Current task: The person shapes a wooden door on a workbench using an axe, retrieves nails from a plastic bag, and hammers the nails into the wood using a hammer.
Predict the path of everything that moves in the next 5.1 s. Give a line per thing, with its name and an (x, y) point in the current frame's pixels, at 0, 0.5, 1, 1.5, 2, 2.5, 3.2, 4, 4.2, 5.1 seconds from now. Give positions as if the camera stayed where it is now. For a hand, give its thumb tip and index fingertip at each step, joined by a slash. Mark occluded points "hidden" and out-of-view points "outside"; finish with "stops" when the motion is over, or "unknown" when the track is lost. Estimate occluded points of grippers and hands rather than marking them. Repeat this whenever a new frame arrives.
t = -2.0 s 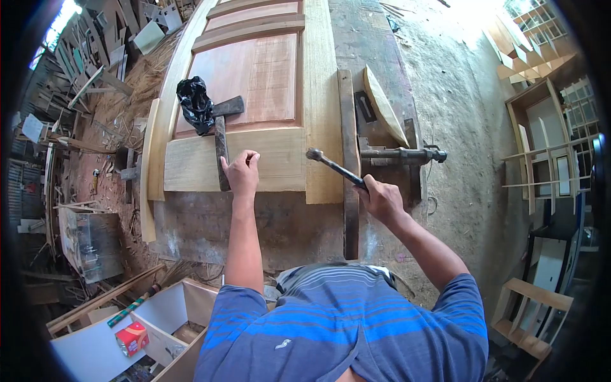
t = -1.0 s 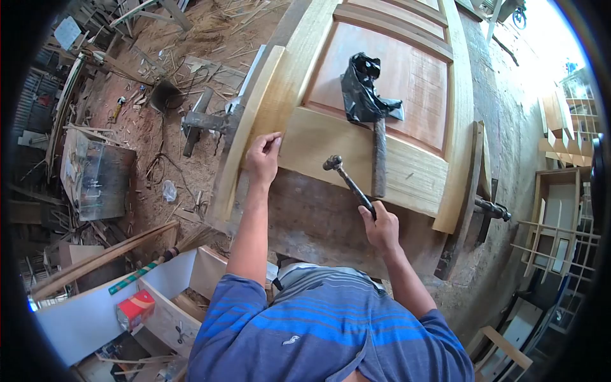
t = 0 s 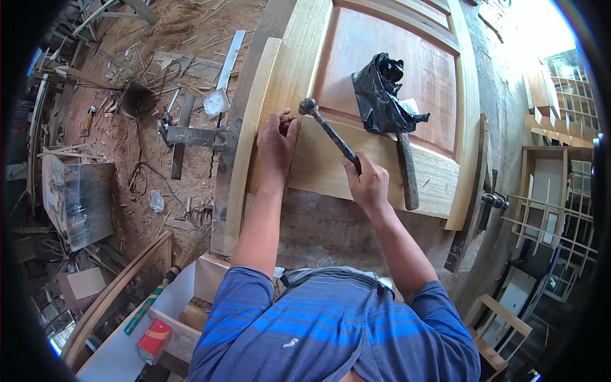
ball-peen hammer: (333, 135) (325, 130) (340, 131) (326, 133) (331, 134) (320, 145) (394, 240) (358, 176) (355, 167) (320, 148)
left hand: (295, 122)/(287, 111) (296, 122)/(286, 109) (286, 121)/(280, 107) (275, 118)/(277, 107) (269, 121)/(270, 111) (271, 118)/(267, 109) (428, 183)/(426, 177) (287, 132)/(283, 129) (288, 131)/(284, 128) (289, 137)/(283, 120)
right hand: (343, 160)/(354, 165) (339, 157)/(353, 160) (342, 160)/(351, 159) (338, 158)/(349, 158) (334, 165)/(347, 164) (337, 170)/(347, 168) (393, 253)/(398, 254) (363, 204)/(373, 211) (360, 194)/(368, 200) (335, 174)/(347, 173)

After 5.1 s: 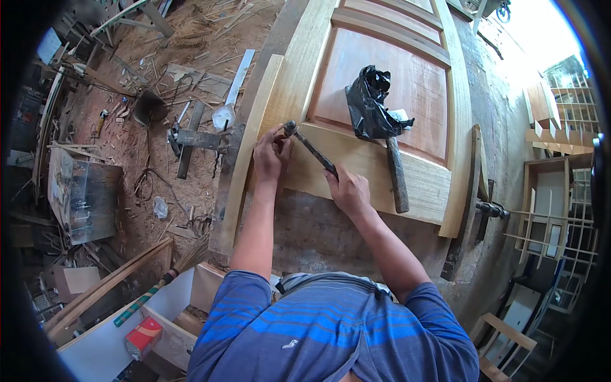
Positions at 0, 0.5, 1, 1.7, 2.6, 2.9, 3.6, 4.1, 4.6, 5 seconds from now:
ball-peen hammer: (312, 149) (323, 135) (312, 152) (311, 156) (376, 237) (371, 235) (336, 217) (401, 211) (330, 166) (312, 164)
small metal nail: hidden hidden hidden hidden (398, 192) (399, 190) (282, 149) (281, 145) (282, 148) (284, 149)
left hand: (286, 140)/(281, 125) (268, 141)/(269, 124) (266, 141)/(267, 125) (266, 139)/(265, 125) (401, 182)/(398, 179) (400, 195)/(399, 190) (283, 150)/(281, 146) (281, 147)/(278, 145) (281, 151)/(280, 147) (284, 154)/(278, 142)
right hand: (326, 173)/(337, 173) (331, 165)/(343, 166) (328, 173)/(338, 171) (325, 179)/(334, 178) (382, 255)/(380, 256) (376, 251)/(377, 253) (345, 239)/(353, 242) (391, 233)/(389, 240) (337, 194)/(344, 191) (326, 186)/(336, 185)

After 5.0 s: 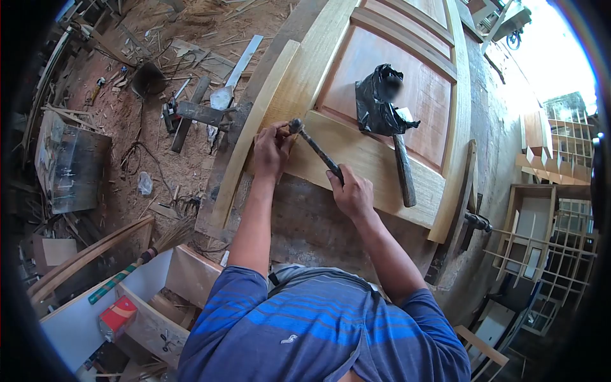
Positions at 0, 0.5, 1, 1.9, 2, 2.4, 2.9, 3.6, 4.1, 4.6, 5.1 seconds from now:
ball-peen hammer: (318, 150) (319, 143) (318, 152) (318, 145) (314, 154) (316, 169) (379, 195) (386, 196) (386, 197) (380, 195) (378, 194)
left hand: (289, 137)/(286, 124) (277, 133)/(278, 118) (263, 132)/(268, 120) (258, 134)/(263, 122) (259, 133)/(264, 120) (260, 129)/(261, 120) (394, 106)/(390, 104) (374, 107)/(374, 106) (381, 109)/(380, 104) (353, 116)/(350, 119) (322, 147)/(317, 142)
right hand: (330, 174)/(339, 174) (330, 174)/(340, 174) (329, 176)/(340, 175) (331, 173)/(341, 173) (328, 178)/(338, 178) (331, 194)/(342, 194) (380, 218)/(383, 223) (387, 220)/(385, 223) (385, 220)/(383, 222) (381, 218)/(382, 221) (377, 218)/(380, 224)

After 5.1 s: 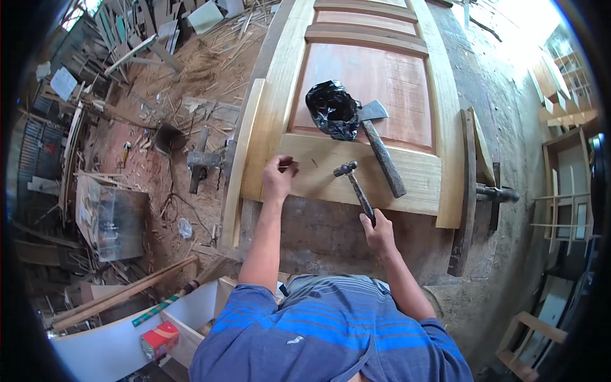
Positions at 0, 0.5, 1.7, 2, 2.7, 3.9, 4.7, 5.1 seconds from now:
ball-peen hammer: (359, 192) (333, 189) (286, 174) (286, 172) (286, 175) (408, 227) (455, 229) (457, 233)
small metal nail: (291, 166) (257, 165) (258, 178) (258, 178) (258, 178) hidden hidden hidden
small metal nail: (314, 162) (314, 162) (314, 162) (314, 162) (314, 162) hidden (415, 191) (446, 197)
left hand: (295, 162)/(291, 159) (261, 165)/(259, 163) (253, 170)/(248, 160) (245, 174)/(242, 164) (244, 176)/(242, 165) (319, 160)/(315, 160) (414, 195)/(415, 189) (446, 200)/(446, 196)
right hand: (362, 215)/(370, 221) (338, 211)/(347, 213) (300, 190)/(310, 189) (300, 189)/(309, 187) (301, 193)/(311, 192) (405, 252)/(408, 255) (450, 251)/(448, 256) (454, 254)/(448, 258)

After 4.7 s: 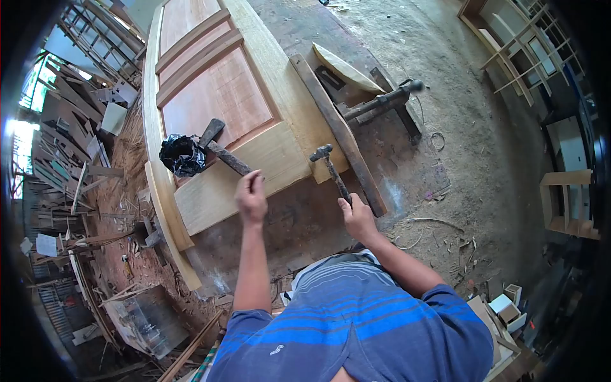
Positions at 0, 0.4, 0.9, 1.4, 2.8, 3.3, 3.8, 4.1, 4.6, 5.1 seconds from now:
ball-peen hammer: (334, 174) (341, 176) (328, 174) (327, 168) (327, 172) (348, 168) (429, 192) (425, 179) (424, 169) (342, 153)
small metal nail: (259, 174) (305, 151) (306, 157) (305, 154) hidden hidden hidden hidden hidden hidden
left hand: (258, 177)/(257, 172) (305, 155)/(303, 151) (307, 159)/(300, 145) (307, 159)/(299, 143) (288, 160)/(285, 141) (292, 159)/(285, 141) (399, 166)/(396, 168) (401, 159)/(397, 160) (403, 155)/(403, 152) (286, 119)/(283, 117)
right hand: (341, 200)/(348, 204) (347, 200)/(351, 205) (341, 199)/(348, 194) (341, 194)/(348, 189) (338, 198)/(346, 196) (355, 199)/(362, 194) (424, 213)/(423, 217) (422, 199)/(421, 205) (422, 190)/(421, 198) (350, 178)/(353, 177)

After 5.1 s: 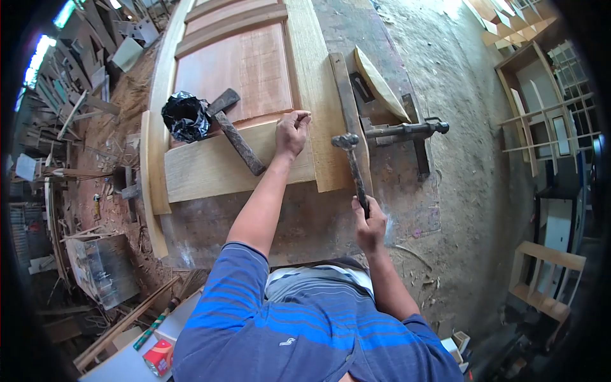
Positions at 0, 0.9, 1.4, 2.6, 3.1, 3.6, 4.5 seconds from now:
ball-peen hammer: (356, 173) (329, 136) (326, 138) (344, 157) (340, 171) (333, 154) (331, 153)
small metal nail: (308, 116) (308, 118) (309, 119) (303, 115) (311, 133) stops
left hand: (308, 116)/(306, 113) (310, 118)/(309, 116) (310, 120)/(308, 119) (303, 113)/(300, 114) (312, 135)/(312, 132) stops
right hand: (357, 201)/(358, 199) (331, 163)/(339, 162) (330, 163)/(340, 162) (338, 185)/(345, 185) (336, 199)/(342, 201) (334, 183)/(342, 185) (336, 181)/(345, 184)

